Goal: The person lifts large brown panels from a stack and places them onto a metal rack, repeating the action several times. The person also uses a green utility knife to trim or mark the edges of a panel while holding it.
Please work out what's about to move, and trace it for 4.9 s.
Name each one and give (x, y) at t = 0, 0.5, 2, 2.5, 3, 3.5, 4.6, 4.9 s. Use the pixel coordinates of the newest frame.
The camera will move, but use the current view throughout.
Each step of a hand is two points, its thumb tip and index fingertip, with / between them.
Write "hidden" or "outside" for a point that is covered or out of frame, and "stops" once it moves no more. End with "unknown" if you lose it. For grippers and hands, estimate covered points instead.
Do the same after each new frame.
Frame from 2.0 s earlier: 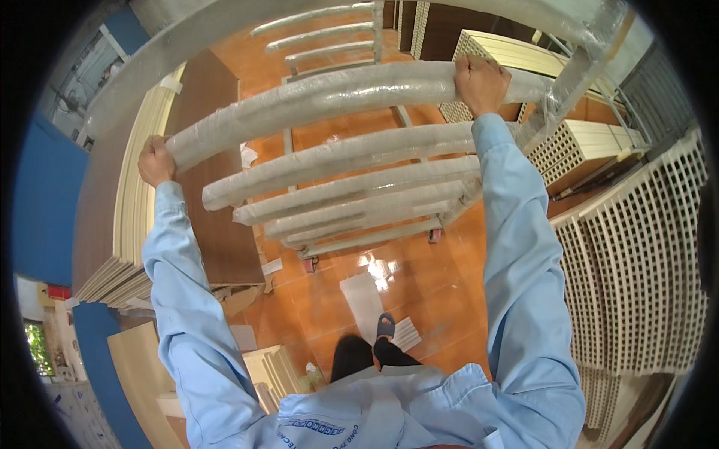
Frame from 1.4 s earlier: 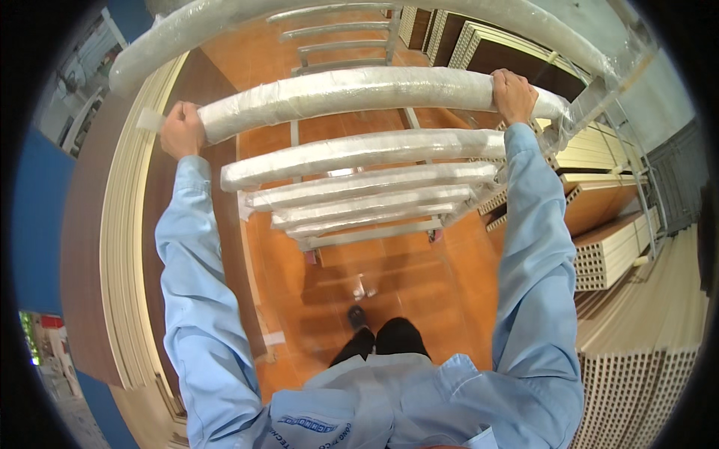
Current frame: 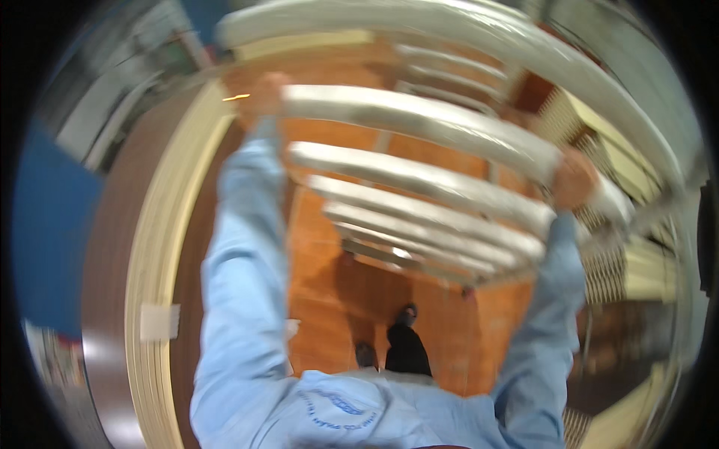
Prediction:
wheeled metal rack with white padded arms: (416, 177) (442, 95) (422, 29) (399, 20) (392, 22) (350, 1) (436, 70) (436, 70)
left hand: (284, 80)/(284, 81) (321, 34)/(324, 40) outside outside outside (346, 5)/(349, 1) (332, 46)/(331, 50) (360, 45)/(360, 48)
right hand: (564, 153)/(566, 152) (534, 77)/(536, 81) (487, 22)/(490, 25) (476, 19)/(484, 24) (470, 21)/(479, 26) (430, 64)/(437, 70) (397, 65)/(395, 67) (416, 34)/(416, 37)

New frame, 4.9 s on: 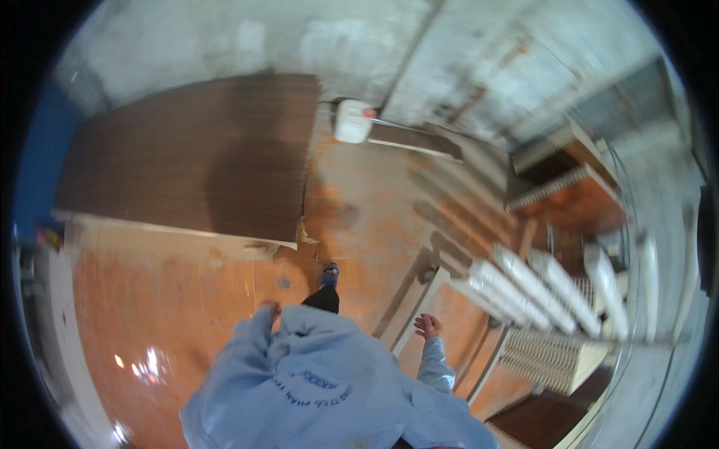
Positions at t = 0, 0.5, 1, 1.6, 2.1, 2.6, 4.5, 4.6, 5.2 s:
large brown wood-grain door panel: (191, 157) (191, 157) (191, 157) (199, 166) (202, 162) (203, 166) (195, 160) stops
left hand: (278, 300)/(281, 303) (327, 185)/(328, 189) (340, 247)/(344, 249) (292, 247)/(300, 249) (301, 264)/(303, 261) stops
right hand: (425, 315)/(421, 315) (450, 192)/(448, 198) (409, 99)/(411, 106) (323, 84)/(331, 99) (324, 86)/(325, 99) stops

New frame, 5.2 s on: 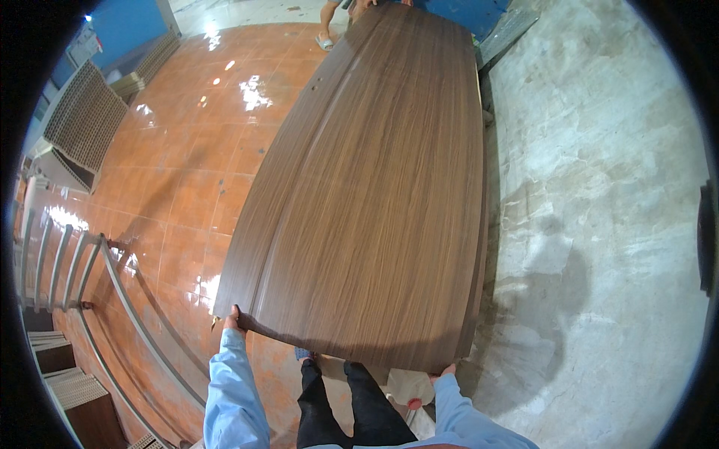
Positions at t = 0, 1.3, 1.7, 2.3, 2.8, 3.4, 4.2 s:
large brown wood-grain door panel: (376, 185) (376, 191) (372, 186) (367, 181) (373, 195) (301, 228) (207, 329)
left hand: (232, 305)/(239, 308) (228, 299)/(235, 305) (226, 292)/(232, 299) (208, 290)/(216, 298) (254, 312)/(260, 318) (226, 382)/(240, 386) (229, 446)/(233, 443)
right hand: (455, 360)/(443, 355) (450, 361)/(441, 356) (448, 354)/(438, 349) (446, 346)/(435, 343) (489, 333)/(478, 330) (465, 331)/(454, 331) (415, 396)/(405, 392)

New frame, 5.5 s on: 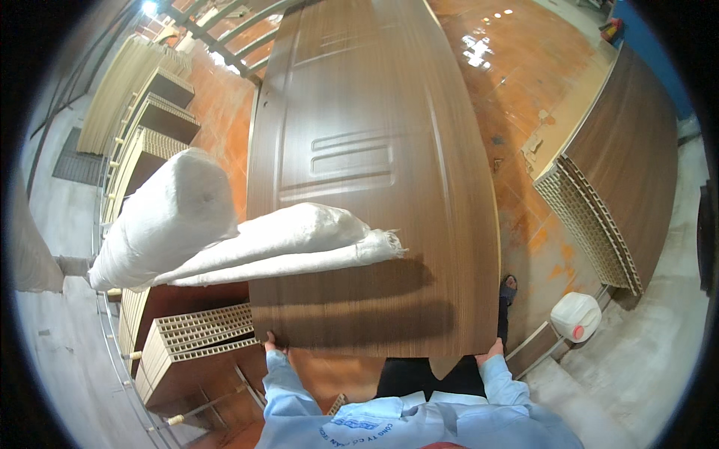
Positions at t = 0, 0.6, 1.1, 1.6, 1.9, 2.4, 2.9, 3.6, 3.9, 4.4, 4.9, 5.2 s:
large brown wood-grain door panel: (365, 163) (312, 162) (294, 157) (279, 82) stops
left hand: (267, 329)/(275, 329) (250, 348)/(259, 343) (259, 348)/(267, 347) (347, 363)/(351, 368) (391, 341)/(391, 347) (523, 183)/(524, 190) (536, 163)/(538, 175) (526, 170)/(527, 180) (525, 169)/(524, 179) (526, 169)/(524, 180) stops
right hand: (497, 334)/(486, 328) (439, 346)/(431, 343) (389, 353)/(384, 350) (484, 337)/(480, 337) (516, 396)/(513, 396) (616, 326)/(608, 323) (636, 291)/(624, 299) (629, 296)/(621, 295) stops

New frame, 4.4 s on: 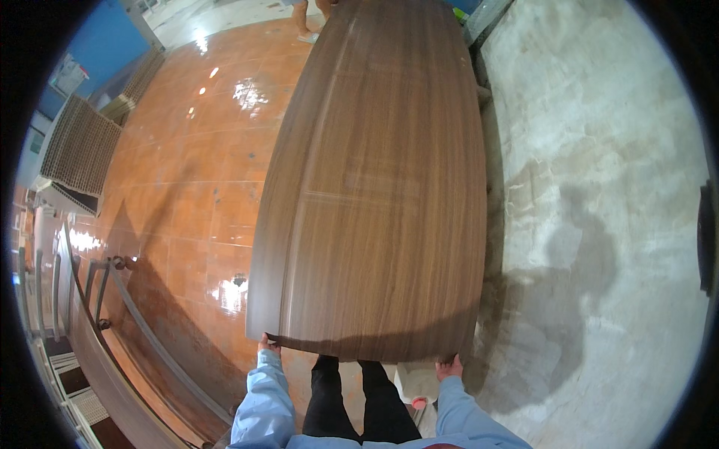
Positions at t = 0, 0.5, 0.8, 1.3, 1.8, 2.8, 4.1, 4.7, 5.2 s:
large brown wood-grain door panel: (376, 180) (376, 180) (374, 179) (374, 196) (349, 209) (193, 354) outside outside outside
left hand: (260, 330)/(270, 332) (262, 330)/(268, 333) (265, 331)/(269, 335) (274, 337)/(281, 339) (264, 371)/(264, 372) outside outside outside outside
right hand: (458, 353)/(451, 351) (458, 350)/(449, 350) (457, 351)/(450, 350) (479, 352)/(473, 351) (507, 344)/(497, 351) (394, 420)/(392, 411) outside outside outside

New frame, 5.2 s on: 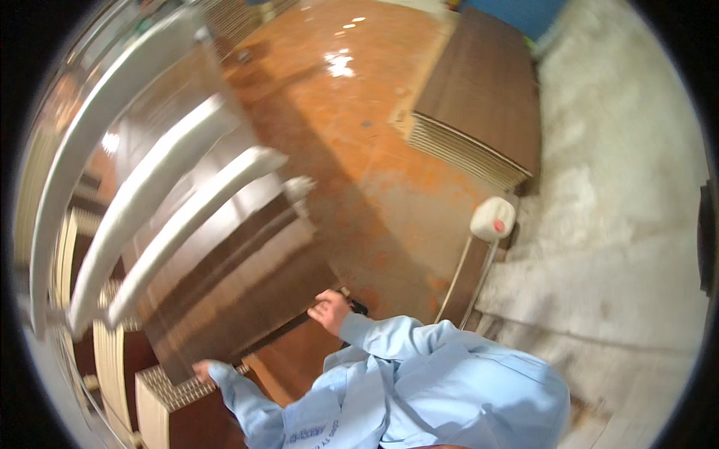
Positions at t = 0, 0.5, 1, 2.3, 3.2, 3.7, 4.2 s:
large brown wood-grain door panel: (197, 224) (324, 10) stops
large brown wood-grain door panel: (489, 84) (489, 84) (489, 84) (488, 87) (485, 85) (475, 80) (469, 66)
left hand: (191, 365)/(200, 368) (341, 330)/(344, 336) (378, 183)/(378, 187) (388, 133)/(389, 140) (378, 137)/(382, 141) (390, 140)/(390, 141) (401, 107)/(398, 109)
right hand: (323, 296)/(318, 295) (419, 253)/(412, 255) (524, 217)/(519, 218) (521, 190)/(517, 196) (521, 187)/(515, 196) (529, 185)/(522, 191) (523, 155)/(520, 166)

